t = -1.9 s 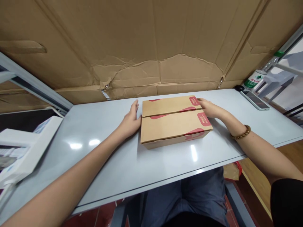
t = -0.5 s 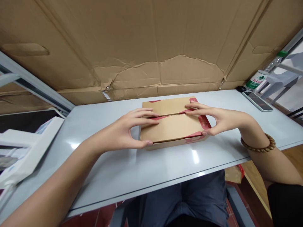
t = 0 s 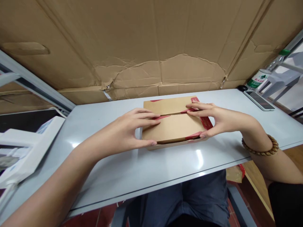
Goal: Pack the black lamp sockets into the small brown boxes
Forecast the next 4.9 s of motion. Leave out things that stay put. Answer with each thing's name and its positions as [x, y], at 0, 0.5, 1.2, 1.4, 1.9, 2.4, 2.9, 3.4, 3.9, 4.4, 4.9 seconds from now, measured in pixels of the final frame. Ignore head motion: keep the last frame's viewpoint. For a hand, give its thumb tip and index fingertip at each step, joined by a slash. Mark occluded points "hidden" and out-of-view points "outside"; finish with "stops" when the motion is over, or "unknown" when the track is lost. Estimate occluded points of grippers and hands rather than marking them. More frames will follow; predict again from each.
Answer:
small brown cardboard box: [174, 130] [175, 129] [176, 127] [175, 126] [175, 125] [174, 123] [175, 126] stops
black lamp socket: hidden hidden hidden [199, 121] [199, 121] [200, 119] [212, 91] [207, 105] stops
black lamp socket: hidden hidden [196, 130] [196, 130] [196, 130] [196, 130] [196, 130] [196, 130] [196, 130] [216, 88] [212, 100]
left hand: [158, 143]/[164, 122] [157, 140]/[162, 124] [133, 102]/[140, 114] [136, 103]/[138, 111] [146, 112]/[146, 116] [156, 134]/[164, 129] [143, 131]/[135, 141] [151, 124]/[138, 135] stops
right hand: [199, 139]/[184, 113] [198, 132]/[184, 112] [239, 94]/[228, 95] [215, 127]/[207, 121] [204, 113]/[202, 114] [199, 125]/[201, 120] [213, 95]/[215, 89] [204, 103]/[205, 102] [192, 133]/[203, 133] [221, 81]/[217, 85] [208, 95]/[208, 97]

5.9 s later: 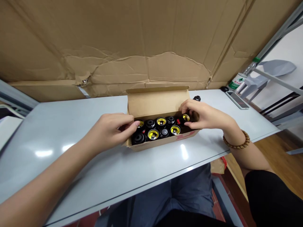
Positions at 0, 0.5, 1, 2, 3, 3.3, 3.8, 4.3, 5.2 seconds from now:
black lamp socket: [185, 118] [213, 83] [208, 103] [203, 107] [203, 107] hidden hidden hidden hidden
black lamp socket: [171, 120] [171, 120] [171, 120] [172, 121] [210, 90] [210, 99] [206, 101] [205, 102] [203, 103]
right hand: [186, 123]/[184, 117] [208, 83]/[209, 72] [206, 108]/[204, 105] [180, 121]/[168, 121] [208, 92]/[209, 84] [209, 99]/[212, 98] [204, 104]/[205, 99] [184, 118]/[189, 117] [174, 136]/[172, 134]

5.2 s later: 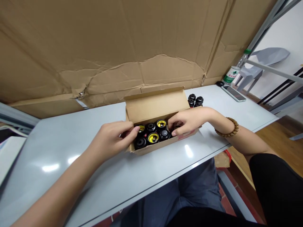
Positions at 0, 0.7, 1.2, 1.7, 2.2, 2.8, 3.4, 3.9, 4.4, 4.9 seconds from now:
black lamp socket: [176, 129] [206, 64] [201, 93] [198, 96] stops
black lamp socket: [161, 124] [161, 124] [161, 124] [161, 124] [161, 124] [197, 97] [209, 105] hidden hidden hidden
black lamp socket: [164, 134] [164, 134] [164, 134] [164, 134] [164, 134] [164, 134] [164, 134] [164, 134] [166, 132] [214, 98]
right hand: [174, 137]/[172, 134] [208, 65]/[202, 64] [199, 96]/[199, 90] [203, 98]/[194, 95] [170, 130]/[159, 127] [195, 93]/[191, 85] [208, 111]/[206, 109] [202, 102]/[197, 98] [169, 137]/[167, 135] [210, 101]/[212, 101]

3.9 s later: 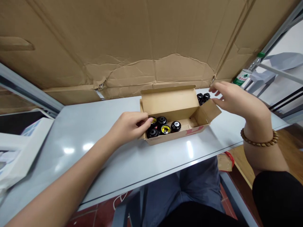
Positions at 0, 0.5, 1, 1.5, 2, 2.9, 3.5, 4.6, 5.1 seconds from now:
black lamp socket: [176, 126] [176, 125] [223, 99] [217, 106] stops
black lamp socket: [161, 120] [161, 120] [161, 120] [161, 120] [165, 122] [214, 100] hidden hidden [215, 101]
black lamp socket: [153, 121] [153, 121] [153, 121] [153, 121] [153, 121] [155, 120] [191, 112] hidden hidden
black lamp socket: [165, 129] [165, 129] [165, 129] [165, 129] [165, 129] [165, 129] [165, 129] [197, 109] [230, 114]
left hand: [151, 119]/[139, 129] [151, 119]/[139, 129] [152, 119]/[140, 129] [151, 120]/[140, 129] [152, 120]/[140, 129] [155, 122]/[152, 127] [186, 117]/[181, 118] [184, 100]/[186, 104] [163, 129]/[155, 131]
right hand: [211, 101]/[207, 97] [178, 131]/[176, 130] [218, 101]/[220, 102] [209, 97]/[204, 92] [173, 124]/[165, 122] [216, 104]/[212, 99] [193, 132]/[185, 102] [212, 123]/[204, 97] [228, 115]/[232, 111]

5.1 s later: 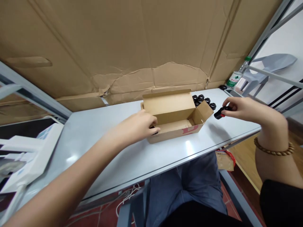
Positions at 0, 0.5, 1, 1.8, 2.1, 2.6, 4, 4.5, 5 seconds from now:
small brown cardboard box: [173, 122] [173, 122] [173, 122] [115, 143] [90, 153] hidden [62, 140] stops
small brown cardboard box: hidden hidden hidden [172, 107] [172, 107] [165, 110] [160, 129] [155, 132] [158, 131]
black lamp socket: [222, 112] [213, 112] hidden hidden hidden hidden hidden hidden hidden
black lamp socket: [153, 129] [163, 129] [174, 128] [209, 115] [209, 116] [206, 117] hidden hidden hidden
right hand: [220, 113]/[224, 110] [216, 109]/[215, 107] [172, 135]/[165, 121] [206, 118]/[206, 111] [206, 118]/[207, 107] [178, 106]/[174, 104] [172, 138]/[171, 131] [177, 101]/[171, 102] [182, 115]/[183, 119]

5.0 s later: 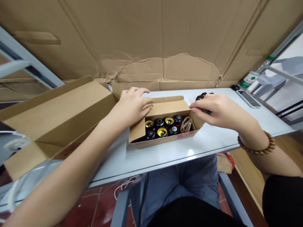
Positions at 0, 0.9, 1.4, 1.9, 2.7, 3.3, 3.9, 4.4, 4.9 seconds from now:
black lamp socket: [178, 119] [190, 102] [195, 104] hidden hidden hidden hidden hidden hidden
black lamp socket: [169, 121] [169, 121] [169, 121] [169, 119] [217, 93] [208, 106] hidden hidden hidden
black lamp socket: [160, 122] [160, 122] [160, 122] [159, 123] [159, 123] [159, 122] [177, 108] [220, 126] [213, 125]
left hand: [151, 105]/[153, 106] [144, 125]/[143, 118] [164, 120]/[163, 120] [167, 121]/[164, 126] [158, 120]/[159, 122] [158, 124]/[162, 124] [170, 110]/[174, 106] [170, 131]/[179, 131] [171, 128]/[177, 127]
right hand: [192, 112]/[191, 117] [189, 109]/[190, 102] [198, 106]/[192, 104] [190, 104]/[184, 108] [210, 99]/[210, 92] [206, 104]/[197, 103] [173, 117]/[169, 107] [217, 128]/[215, 122] [206, 116]/[204, 112]

